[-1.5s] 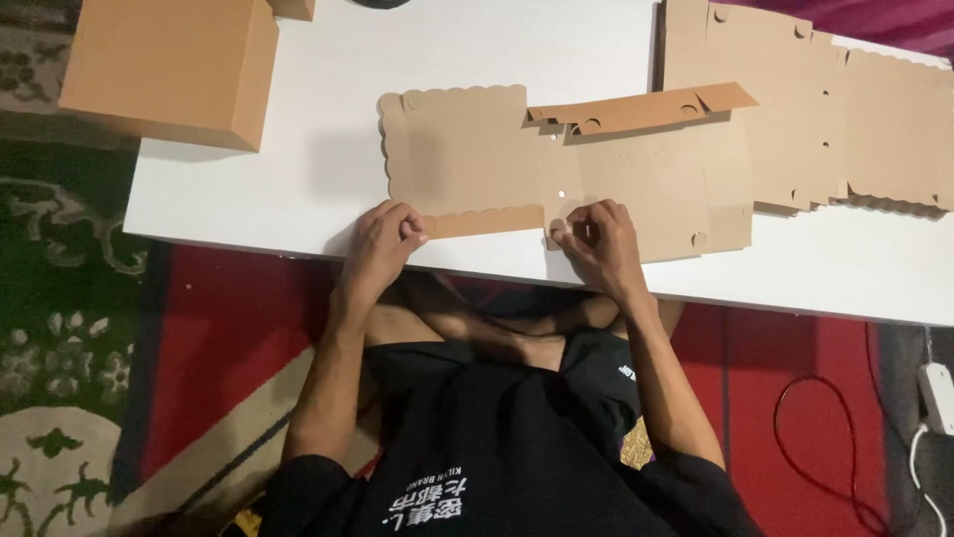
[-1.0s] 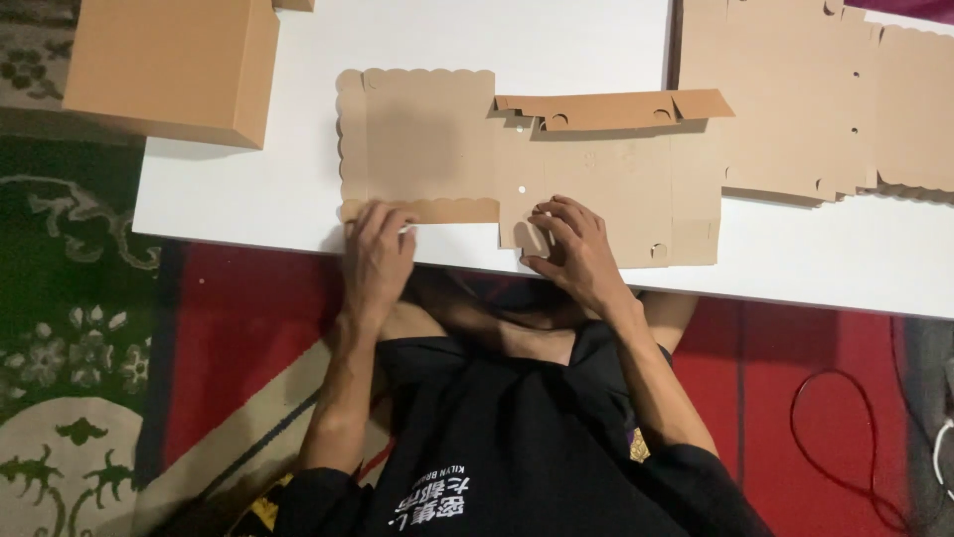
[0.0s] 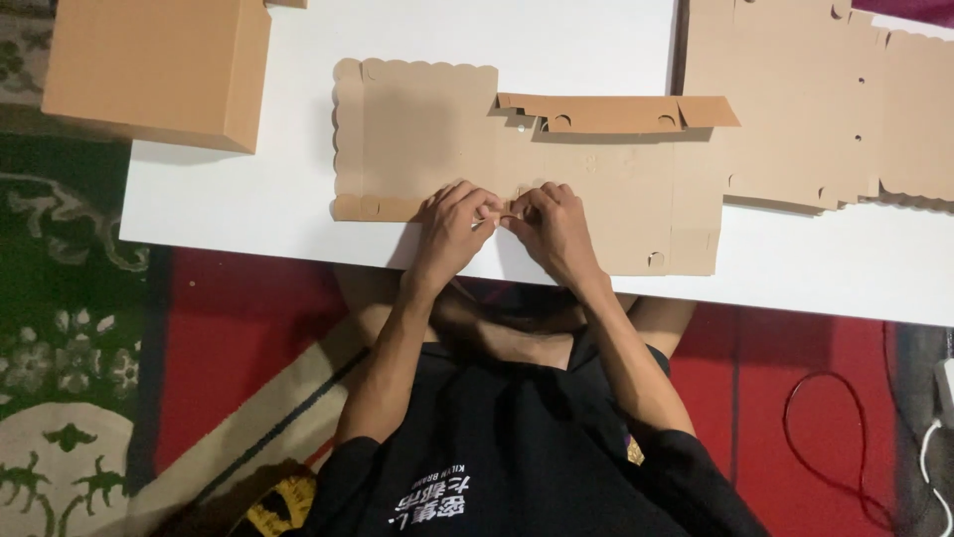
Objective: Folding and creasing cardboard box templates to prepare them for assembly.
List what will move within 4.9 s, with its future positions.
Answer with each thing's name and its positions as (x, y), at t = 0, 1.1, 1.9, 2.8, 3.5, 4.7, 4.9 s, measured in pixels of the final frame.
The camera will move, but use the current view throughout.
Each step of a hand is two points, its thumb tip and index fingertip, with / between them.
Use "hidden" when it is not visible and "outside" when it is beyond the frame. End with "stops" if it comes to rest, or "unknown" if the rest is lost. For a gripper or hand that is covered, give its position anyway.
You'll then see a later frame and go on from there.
left hand: (495, 220)/(498, 208) (523, 224)/(512, 218) (532, 229)/(506, 207) (484, 227)/(501, 221) (535, 223)/(505, 204) (488, 226)/(494, 211) (513, 227)/(498, 210)
right hand: (508, 226)/(515, 213) (540, 205)/(567, 210) (522, 203)/(556, 194) (525, 198)/(568, 188) stops

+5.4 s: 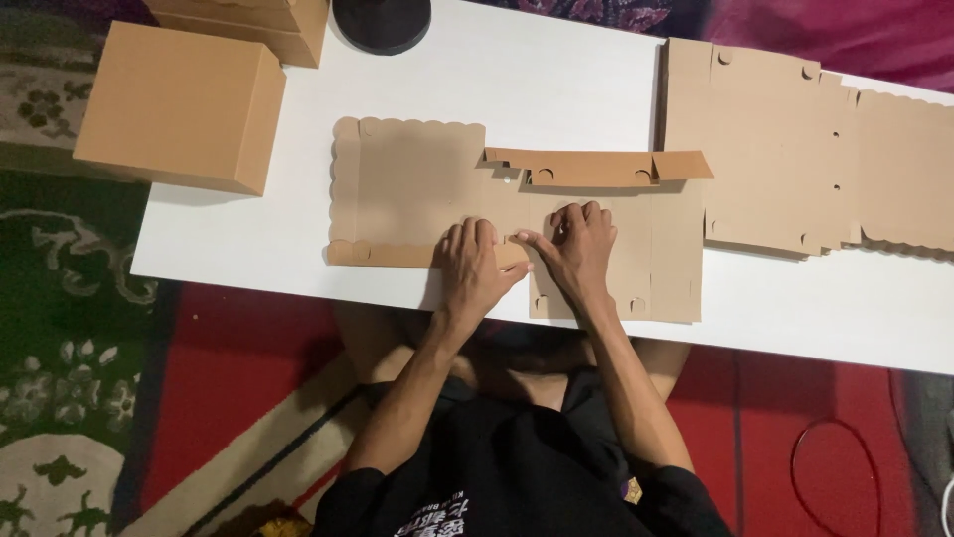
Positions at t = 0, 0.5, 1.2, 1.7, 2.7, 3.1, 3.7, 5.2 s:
left hand: (530, 261)/(495, 244) (523, 268)/(497, 235) (479, 265)/(497, 255) (529, 264)/(499, 221) (500, 264)/(498, 222) (478, 268)/(497, 228) (524, 272)/(498, 213) (502, 270)/(501, 218)

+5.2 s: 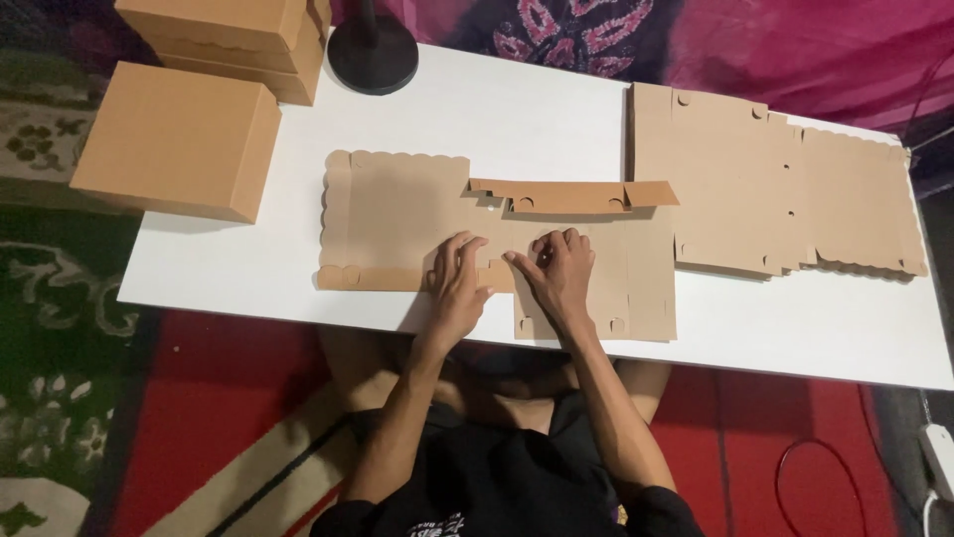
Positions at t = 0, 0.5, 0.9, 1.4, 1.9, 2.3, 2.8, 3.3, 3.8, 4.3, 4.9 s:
left hand: (488, 292)/(486, 243) (459, 294)/(484, 253) (511, 291)/(483, 240) (502, 291)/(486, 243) (461, 290)/(490, 250) (479, 285)/(481, 247) (511, 291)/(486, 241) (492, 293)/(489, 241) (460, 296)/(487, 251) (503, 290)/(488, 249) (515, 294)/(493, 247)

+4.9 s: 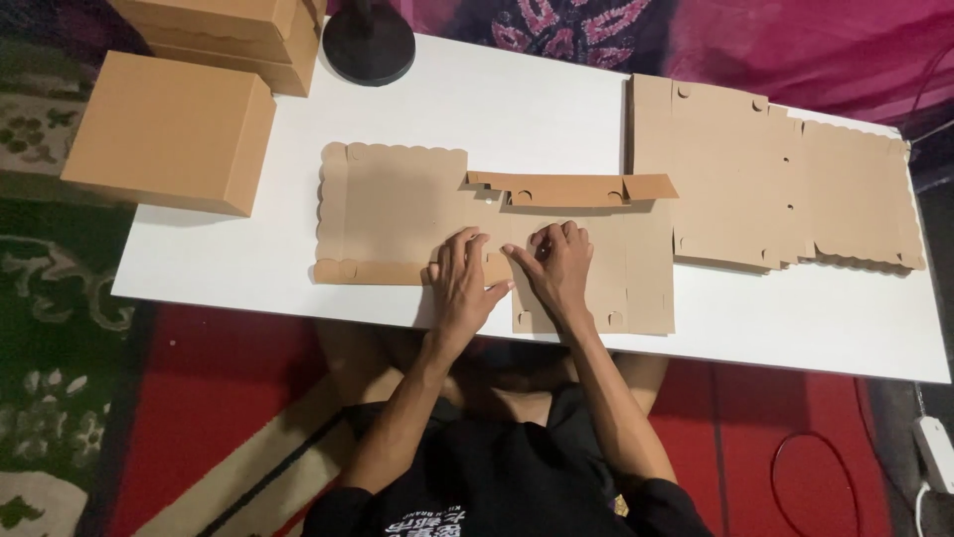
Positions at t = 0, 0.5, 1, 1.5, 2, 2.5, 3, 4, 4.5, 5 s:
left hand: (511, 286)/(489, 238) (477, 284)/(491, 240) (462, 281)/(482, 251) (512, 283)/(488, 237) (509, 283)/(487, 232) (506, 282)/(490, 235) (464, 284)/(487, 240) (512, 283)/(480, 231) (487, 285)/(487, 235) (464, 283)/(481, 240)

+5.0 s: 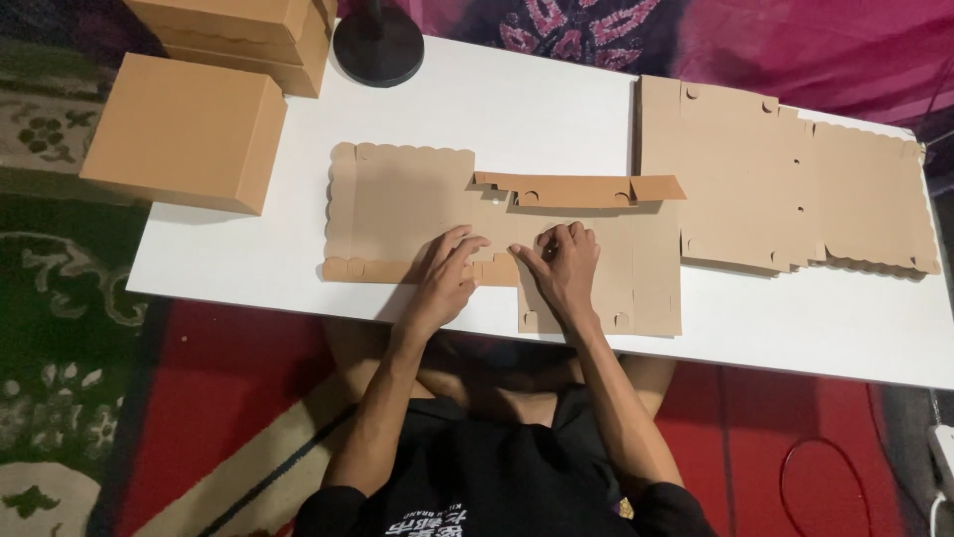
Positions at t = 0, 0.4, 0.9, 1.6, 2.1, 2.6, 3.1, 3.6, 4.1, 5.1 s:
left hand: (469, 283)/(487, 240) (511, 286)/(486, 233) (499, 284)/(488, 232) (486, 283)/(480, 240) (516, 283)/(485, 231) (485, 282)/(486, 238) (475, 280)/(475, 242) (516, 286)/(487, 234) (506, 284)/(488, 233) (468, 281)/(478, 260)

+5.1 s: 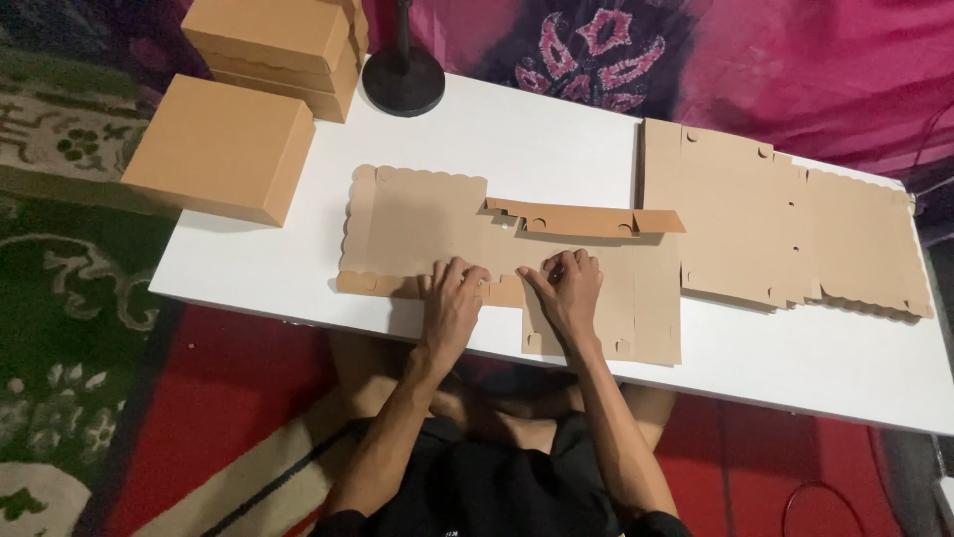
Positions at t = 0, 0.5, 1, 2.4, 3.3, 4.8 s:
left hand: (475, 300)/(486, 281) (505, 298)/(490, 290) (521, 299)/(496, 288) (518, 303)/(497, 297) (489, 303)/(495, 291) (498, 308)/(494, 267)

